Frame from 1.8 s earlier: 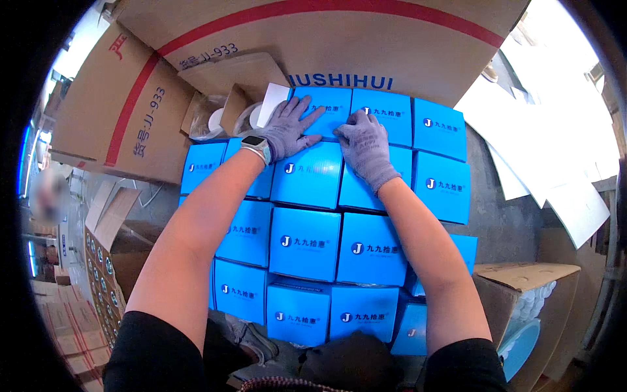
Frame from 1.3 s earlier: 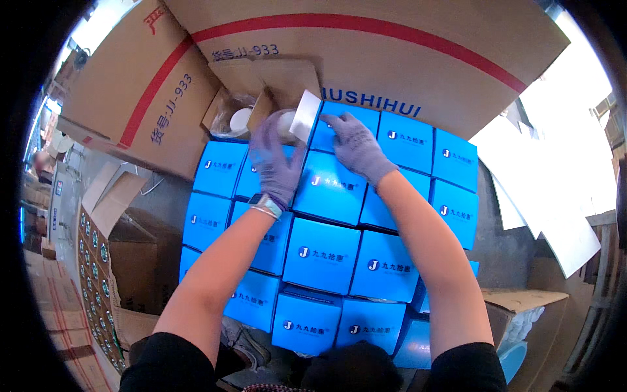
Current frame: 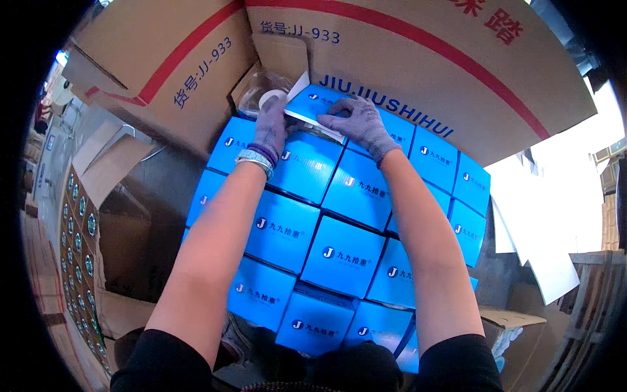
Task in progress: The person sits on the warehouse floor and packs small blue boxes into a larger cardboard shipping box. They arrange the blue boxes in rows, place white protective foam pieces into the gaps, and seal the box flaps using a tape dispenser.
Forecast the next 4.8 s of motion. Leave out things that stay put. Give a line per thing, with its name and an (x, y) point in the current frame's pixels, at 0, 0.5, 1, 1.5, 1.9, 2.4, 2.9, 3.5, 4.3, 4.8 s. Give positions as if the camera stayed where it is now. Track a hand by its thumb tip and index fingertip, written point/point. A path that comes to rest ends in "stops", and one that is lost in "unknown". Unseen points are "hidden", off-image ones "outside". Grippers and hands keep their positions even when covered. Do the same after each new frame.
small blue box: (266, 94) (266, 94) (269, 99) (260, 98) (261, 94) (267, 95) (260, 108) stops
light blue plastic basin: (481, 379) (481, 379) (481, 379) (481, 379) (481, 379) (481, 379) (481, 379) (481, 379) (475, 354) (438, 371)
left hand: (282, 97)/(287, 94) (281, 123)/(269, 102) (270, 111)/(251, 101) (263, 105)/(240, 94) (245, 120)/(223, 93) (248, 120)/(240, 91) (126, 341)/(118, 319) (147, 379)/(136, 366) (148, 358)/(139, 343) unknown
right hand: (321, 123)/(336, 108) (303, 136)/(308, 113) (285, 113)/(280, 93) (269, 85)/(277, 80) (250, 108)/(255, 86) (249, 125)/(255, 100) (315, 257)/(309, 227) outside outside outside

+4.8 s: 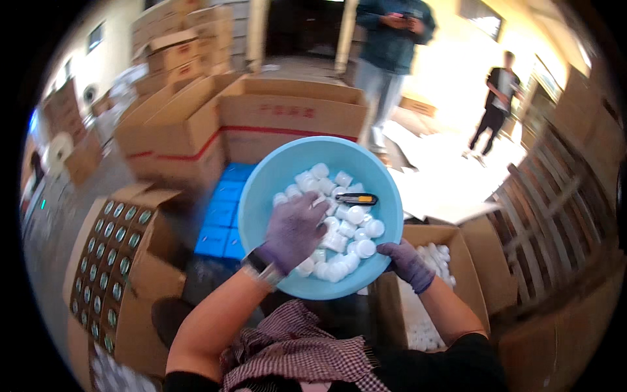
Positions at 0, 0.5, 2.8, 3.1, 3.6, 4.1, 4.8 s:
light blue plastic basin: (320, 217) (153, 282) (340, 186) hidden hidden hidden hidden
handful of white plastic caps: (323, 218) (176, 273) (99, 265) stops
left hand: (318, 228)/(322, 207) (169, 225)/(169, 222) (144, 311)/(124, 296) outside (129, 388)/(128, 391) (136, 387)/outside (132, 361)/(132, 361)
right hand: (379, 247)/(374, 241) (220, 248)/(215, 248) (351, 222)/(343, 222) (356, 235)/(357, 235) (328, 237)/(334, 235) (170, 247)/(172, 244) (174, 357)/(172, 359)

